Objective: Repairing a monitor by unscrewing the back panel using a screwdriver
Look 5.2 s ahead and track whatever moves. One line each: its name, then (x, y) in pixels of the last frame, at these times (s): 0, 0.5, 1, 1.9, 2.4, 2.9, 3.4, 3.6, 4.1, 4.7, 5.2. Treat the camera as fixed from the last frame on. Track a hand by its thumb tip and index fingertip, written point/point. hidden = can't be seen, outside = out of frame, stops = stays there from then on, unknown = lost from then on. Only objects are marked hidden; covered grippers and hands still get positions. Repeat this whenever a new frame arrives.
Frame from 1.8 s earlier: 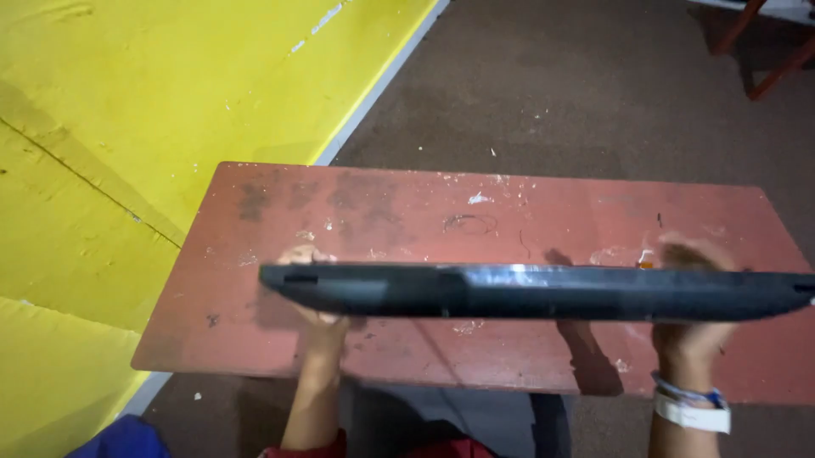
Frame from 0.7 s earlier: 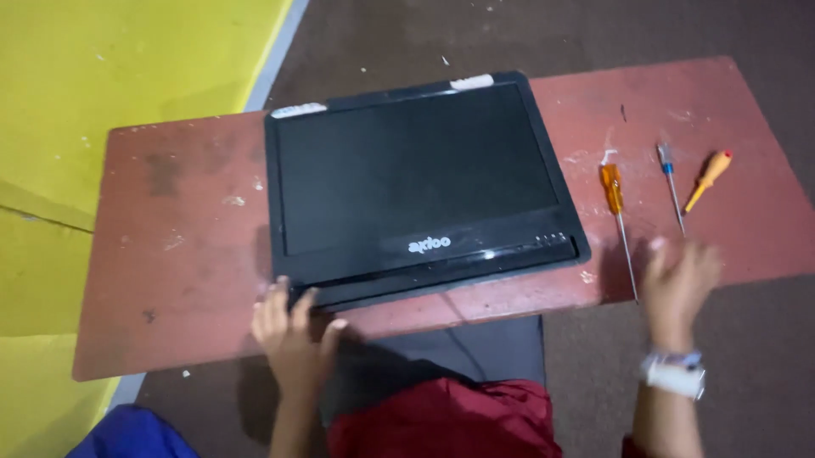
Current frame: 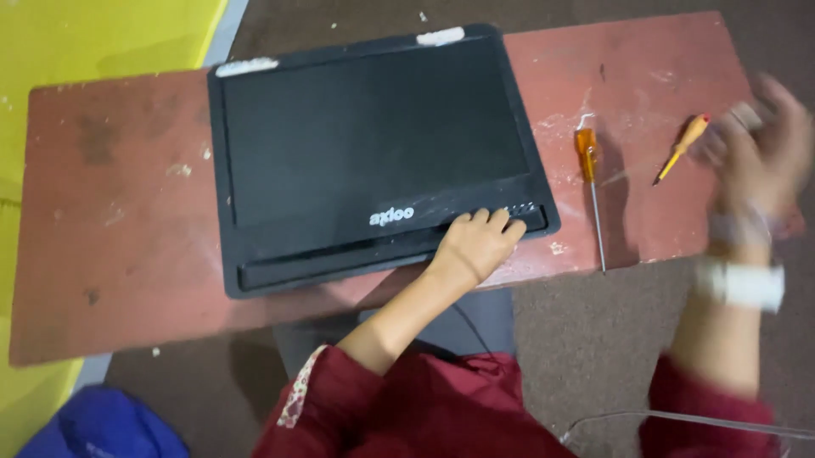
black Axioo monitor: (376, 155) (376, 155) (376, 155) (376, 155) (386, 157) (395, 156) (400, 154) (392, 155) stops
blue-handled screwdriver: (675, 153) (568, 301) (576, 286) (551, 268) (561, 261) (630, 225) stops
left hand: (509, 244)/(507, 234) (523, 219)/(525, 216) (520, 219)/(527, 215) (519, 220)/(533, 213) (549, 200)/(550, 192) (541, 212)/(558, 188) (549, 217)/(569, 189) (545, 221)/(564, 197) (540, 225)/(560, 200) (543, 219)/(567, 191) (544, 220)/(566, 192)
right hand: (709, 135)/(720, 122) (585, 330)/(589, 313) (588, 318)/(590, 297) (557, 308)/(563, 280) (572, 307)/(576, 277) (602, 259)/(627, 236) (408, 309)/(400, 277) (415, 289)/(418, 269) (482, 265)/(480, 242) (427, 288)/(408, 279) (441, 273)/(435, 266)

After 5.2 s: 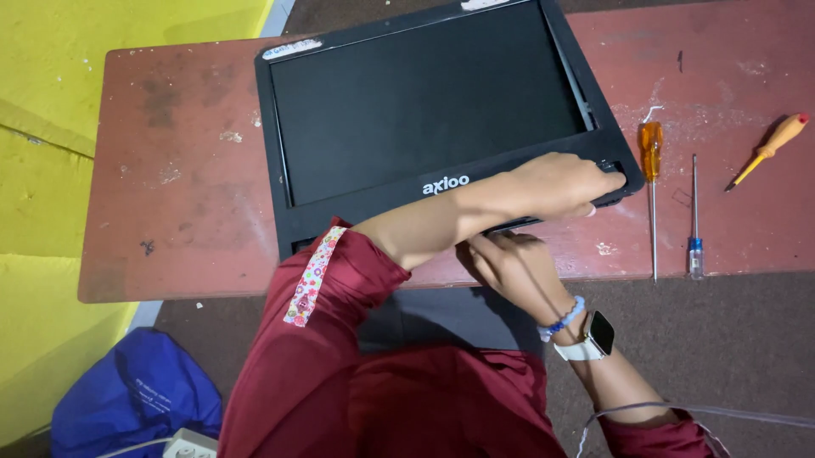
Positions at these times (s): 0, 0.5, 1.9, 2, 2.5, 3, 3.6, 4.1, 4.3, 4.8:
black Axioo monitor: (436, 127) (434, 129) (423, 147) (425, 149) (417, 144) (436, 150) (435, 216) (445, 209) (448, 211) (442, 214)
left hand: (591, 209)/(620, 181) (585, 212)/(611, 188) (288, 259)/(274, 255) (358, 265)/(342, 243) (400, 267)/(405, 256) (268, 219)/(280, 232) (275, 213)/(293, 227) (278, 115)/(289, 146) (287, 110)/(290, 121) (413, 71)/(393, 97)
right hand: (474, 253)/(468, 245) (500, 250)/(496, 233) (588, 244)/(605, 241) (517, 259)/(526, 241) (465, 268)/(465, 261) (622, 188)/(630, 216) (605, 209)/(594, 216) (586, 106)/(583, 131) (566, 99)/(582, 102) (433, 71)/(455, 88)

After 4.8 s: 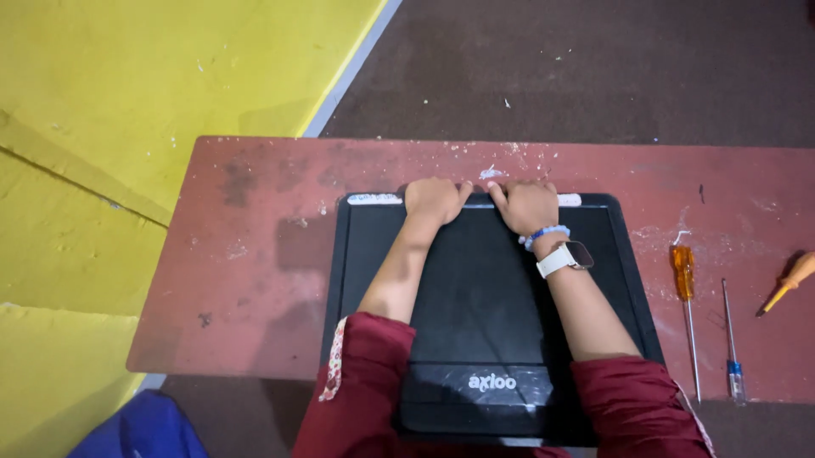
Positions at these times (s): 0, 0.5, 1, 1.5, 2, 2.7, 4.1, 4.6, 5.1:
black Axioo monitor: (486, 310) (487, 309) (488, 334) outside (506, 217) (464, 222) (474, 283) (470, 291) (470, 291)
left hand: (471, 184)/(447, 200) (482, 307)/(464, 255) outside/(434, 441) outside/(381, 393) (319, 184)/(330, 193) (342, 193)/(338, 216) (280, 289)/(275, 288) (206, 341)/(195, 336) (211, 334)/(211, 333)
right hand: (488, 185)/(504, 197) (498, 329)/(499, 277) (552, 455)/(540, 432) (709, 439)/(721, 364) (577, 81)/(598, 73) (603, 245)/(621, 237) (594, 311)/(603, 303) (617, 304)/(620, 295) (796, 356)/outside

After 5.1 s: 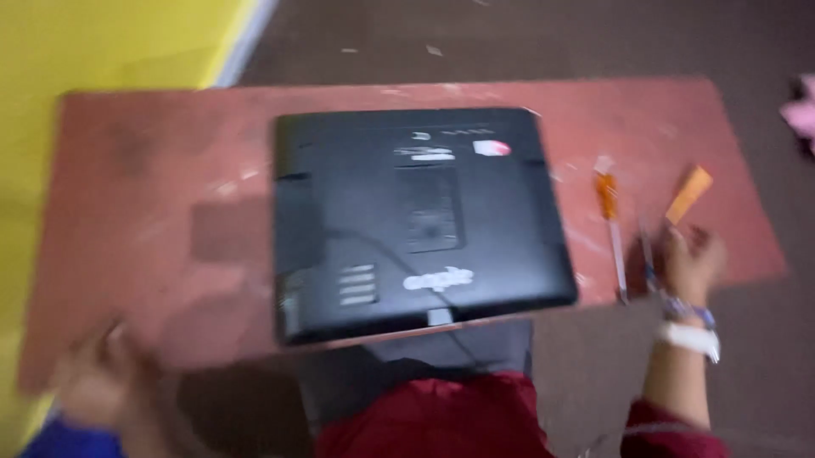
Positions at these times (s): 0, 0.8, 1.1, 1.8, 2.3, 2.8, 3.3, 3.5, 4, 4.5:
long screwdriver with translucent orange handle: (613, 221) (623, 183) (693, 278) (648, 347) (643, 360) (667, 359) (741, 290) (769, 221) (615, 144) (583, 122)
left hand: (119, 328)/(118, 329) (118, 371)/(135, 377) (334, 290)/(339, 284) (449, 258)/(464, 262) (442, 252)/(457, 259) (470, 267)/(480, 269) (515, 233)/(509, 202) (569, 207)/(568, 187) (548, 181)/(541, 183) (531, 179)/(522, 183)
right hand: (676, 233)/(691, 235) (623, 206)/(625, 206) (695, 319)/(680, 296) (661, 355)/(682, 353) (645, 383)/(667, 371) (659, 376)/(685, 367) (705, 282)/(722, 296) (677, 192)/(702, 194) (628, 153)/(645, 124) (551, 187)/(563, 167)

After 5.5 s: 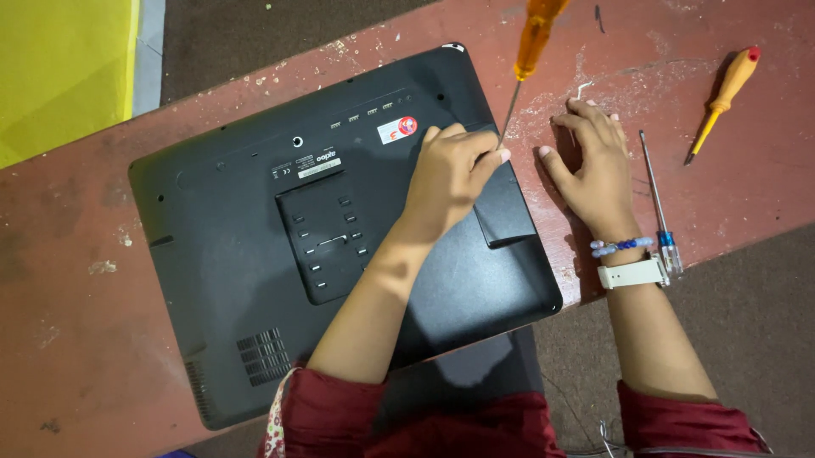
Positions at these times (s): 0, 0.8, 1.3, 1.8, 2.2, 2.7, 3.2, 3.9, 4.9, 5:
long screwdriver with translucent orange handle: (521, 79) (523, 79) (519, 96) (534, 107) (537, 104) (538, 104) (416, 67) (434, 67) (427, 59) (435, 61)
left hand: (509, 154)/(484, 173) (513, 153)/(491, 170) (526, 158)/(506, 174) (528, 160)/(502, 177) (527, 162)/(500, 178) (528, 160)/(500, 177) (491, 123)/(491, 137) (494, 128)/(499, 142) (494, 127)/(500, 131) (496, 128)/(501, 133)

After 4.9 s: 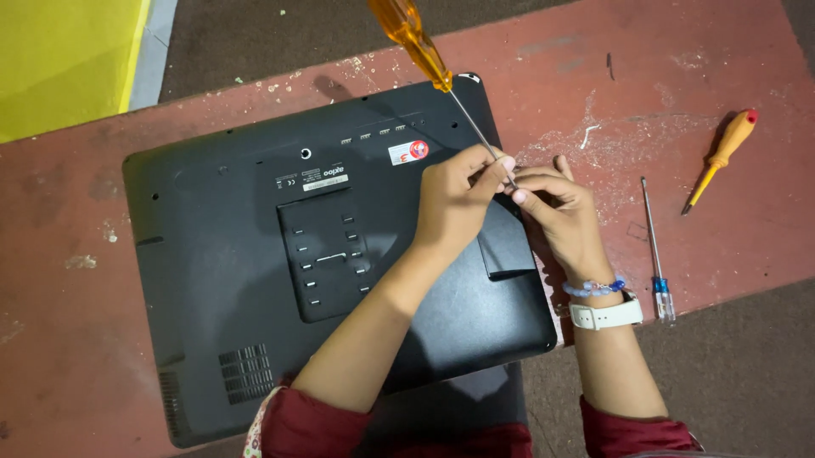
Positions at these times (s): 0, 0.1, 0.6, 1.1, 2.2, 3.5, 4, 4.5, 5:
long screwdriver with translucent orange handle: (448, 89) (455, 92) (528, 127) (563, 160) (588, 162) (594, 176) (563, 219) (529, 267) (489, 322)
left hand: (508, 163)/(513, 167) (509, 164)/(513, 169) (527, 183)/(509, 197) (536, 204)/(519, 211) (528, 209)/(530, 209) (501, 158)/(515, 130) (21, 418)/(9, 413) (40, 395)/(36, 399) outside/(21, 440)
right hand: (510, 193)/(510, 193) (510, 193)/(510, 193) (513, 202)/(519, 181) (571, 171)/(554, 158) (544, 195)/(557, 170) (555, 191)/(547, 188) unknown

